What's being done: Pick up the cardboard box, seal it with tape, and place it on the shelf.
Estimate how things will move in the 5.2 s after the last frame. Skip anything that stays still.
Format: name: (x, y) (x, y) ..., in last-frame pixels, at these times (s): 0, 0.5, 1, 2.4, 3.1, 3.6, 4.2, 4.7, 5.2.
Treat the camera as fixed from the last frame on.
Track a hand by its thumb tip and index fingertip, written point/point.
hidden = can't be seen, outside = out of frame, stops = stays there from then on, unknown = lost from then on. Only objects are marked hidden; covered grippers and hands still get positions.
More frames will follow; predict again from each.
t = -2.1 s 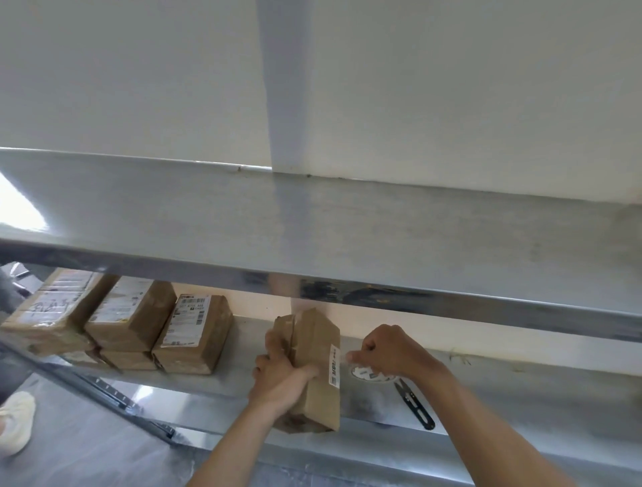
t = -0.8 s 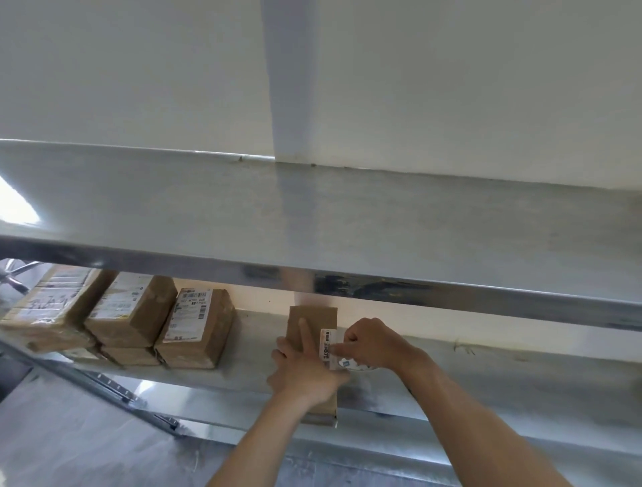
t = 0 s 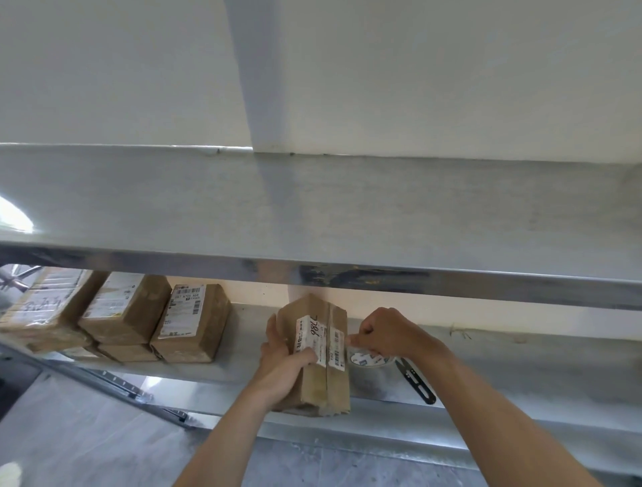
roll of clear tape: (369, 357) (369, 356) (359, 360) (371, 353) (356, 344) (374, 347) (385, 331) stops
black thread snips: (416, 382) (416, 382) (416, 382) (416, 382) (416, 382) (416, 382) (413, 375) (412, 375) (357, 363)
left hand: (317, 354)/(278, 311) (299, 355)/(278, 330) (336, 349)/(285, 319) (320, 355)/(300, 337) (344, 322)/(342, 336) (364, 324)/(365, 339) stops
right hand: (344, 338)/(370, 352) (350, 344)/(373, 351) (335, 346)/(362, 353) (341, 340)/(368, 346) (344, 342)/(354, 341) (352, 341)/(368, 342) (414, 383)/(427, 376) (416, 379)/(423, 384) (359, 371)/(359, 389)

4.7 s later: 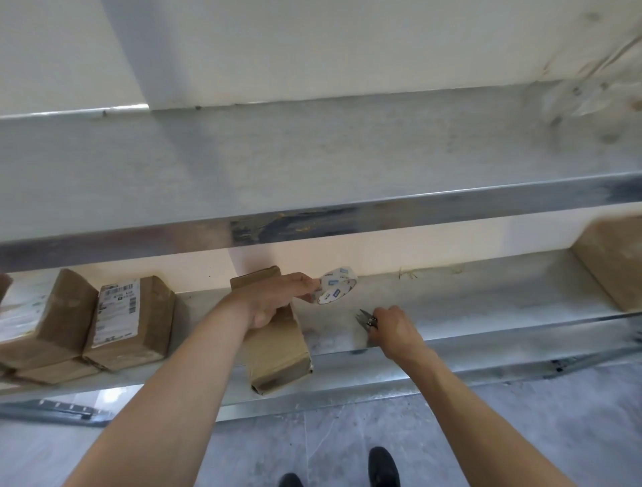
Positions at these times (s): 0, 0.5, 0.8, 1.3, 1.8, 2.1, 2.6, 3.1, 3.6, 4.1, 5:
black thread snips: (369, 320) (313, 321) (309, 314) (307, 312) (360, 320) (372, 309) (381, 318) stops
left hand: (319, 278)/(318, 292) (320, 280)/(319, 293) (319, 279)/(319, 292) (319, 281)/(319, 290) (317, 277)/(321, 291) (318, 279)/(319, 290) (321, 272)/(322, 286) (314, 278)/(316, 281) (256, 286)/(259, 286) (220, 322)/(219, 312) (260, 345)/(259, 315)
right hand: (374, 324)/(380, 327) (318, 328)/(319, 344) (313, 322)/(314, 339) (309, 320)/(307, 335) (367, 327)/(365, 321) (387, 324)/(385, 313) (339, 277)/(336, 272) (352, 275)/(348, 269) (338, 305)/(341, 304) (297, 300)/(299, 286) (290, 317)/(291, 295)

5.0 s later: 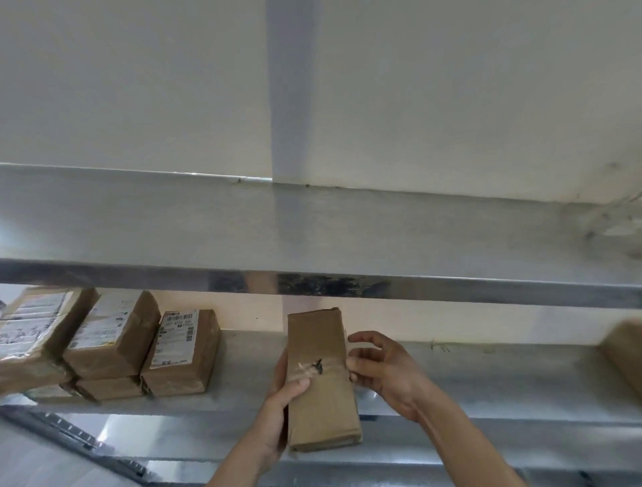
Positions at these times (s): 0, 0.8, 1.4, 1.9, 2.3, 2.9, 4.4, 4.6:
long brown cardboard box: (322, 380) outside outside outside outside outside outside outside
left hand: (320, 390)/(309, 363) outside/(553, 425) outside outside outside outside outside outside
right hand: (347, 369)/(347, 348) outside outside outside outside outside outside outside

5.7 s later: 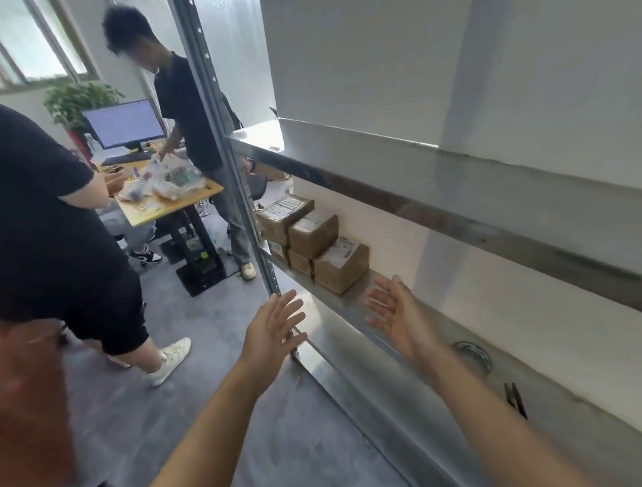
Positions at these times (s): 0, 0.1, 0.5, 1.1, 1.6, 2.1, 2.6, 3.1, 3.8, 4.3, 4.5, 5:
roll of clear tape: (470, 359) (470, 359) (470, 359) (470, 359) (470, 359) (470, 359) (470, 359) (470, 359) (470, 359) (470, 359) (470, 365) (455, 305)
short brown cardboard box with label: (341, 265) (341, 265) (341, 265) (341, 265) (347, 271) (360, 274) (395, 287) (402, 290) (410, 313) (411, 325) stops
left hand: (277, 296)/(298, 292) (279, 284)/(298, 282) (289, 256)/(303, 258) (316, 263)/(314, 262) (318, 262)/(323, 265) (333, 267)/(344, 270) (363, 270)/(381, 274) (375, 271)/(396, 276) (379, 292)/(398, 300) (373, 287)/(382, 291) (378, 273)/(384, 270) (435, 294)/(442, 275)
right hand: (392, 278)/(370, 279) (383, 269)/(364, 271) (358, 252)/(346, 254) (355, 246)/(355, 253) (364, 249)/(358, 259) (374, 253)/(373, 258) (428, 280)/(418, 283) (434, 285)/(434, 278) (443, 306)/(420, 306) (450, 364)/(454, 350) (450, 386)/(449, 382) (451, 304)/(450, 313)

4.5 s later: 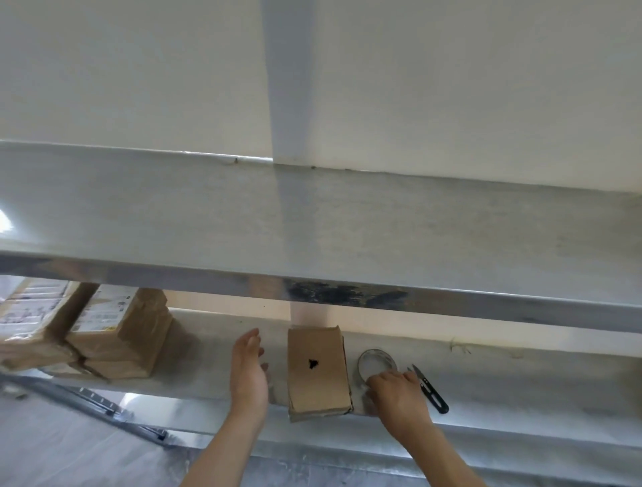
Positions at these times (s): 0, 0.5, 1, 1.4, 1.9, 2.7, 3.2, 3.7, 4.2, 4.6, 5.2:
roll of clear tape: (376, 367) (354, 333) (343, 339) (339, 348) (337, 367) (333, 372) (328, 368) (339, 357) (344, 348) (344, 351) (345, 363)
left hand: (255, 338)/(259, 328) (337, 340)/(332, 309) (325, 341)/(323, 326) (333, 352)/(323, 331) (335, 382)/(318, 354) (327, 393)/(303, 378) (319, 391)/(304, 356) (335, 388)/(317, 345) (337, 374)/(318, 370) (335, 377)/(318, 343) (337, 389)/(319, 359)
right hand: (376, 409)/(374, 406) (360, 346)/(362, 353) (348, 352)/(346, 352) (340, 363)/(340, 362) (341, 384)/(343, 388) (330, 390)/(335, 393) (324, 388)/(328, 392) (316, 378)/(345, 390) (327, 361)/(348, 384) (327, 365)/(346, 388) (327, 378)/(353, 398)

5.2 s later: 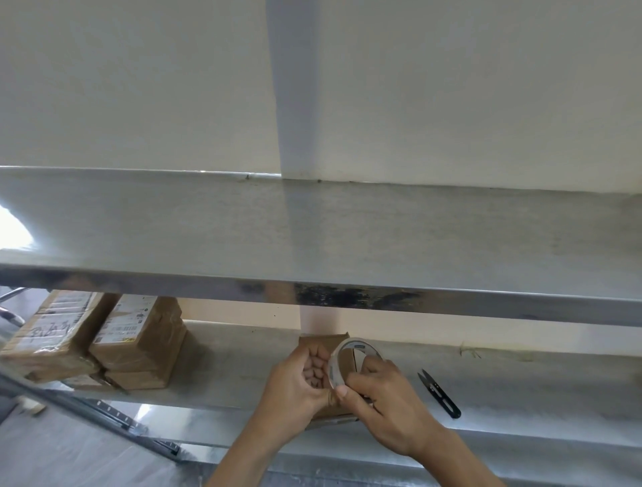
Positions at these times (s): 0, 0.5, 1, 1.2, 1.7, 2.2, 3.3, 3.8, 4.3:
roll of clear tape: (356, 367) (354, 366) (355, 370) (354, 374) (352, 374) (351, 371) (341, 381) (334, 371) (329, 363)
left hand: (349, 392)/(330, 364) (349, 394)/(331, 359) (344, 392)/(332, 358) (324, 369)/(330, 365) (320, 371)/(324, 374) (318, 366)/(324, 366) (310, 373)/(315, 373) (300, 363)/(306, 367) (298, 351)/(308, 350)
right hand: (339, 380)/(364, 400) (341, 378)/(363, 401) (344, 382)/(367, 406) (340, 388)/(366, 411) (338, 390)/(364, 413) (338, 385)/(366, 407) (327, 394)/(356, 416) (316, 383)/(346, 402) (317, 377)/(345, 385)

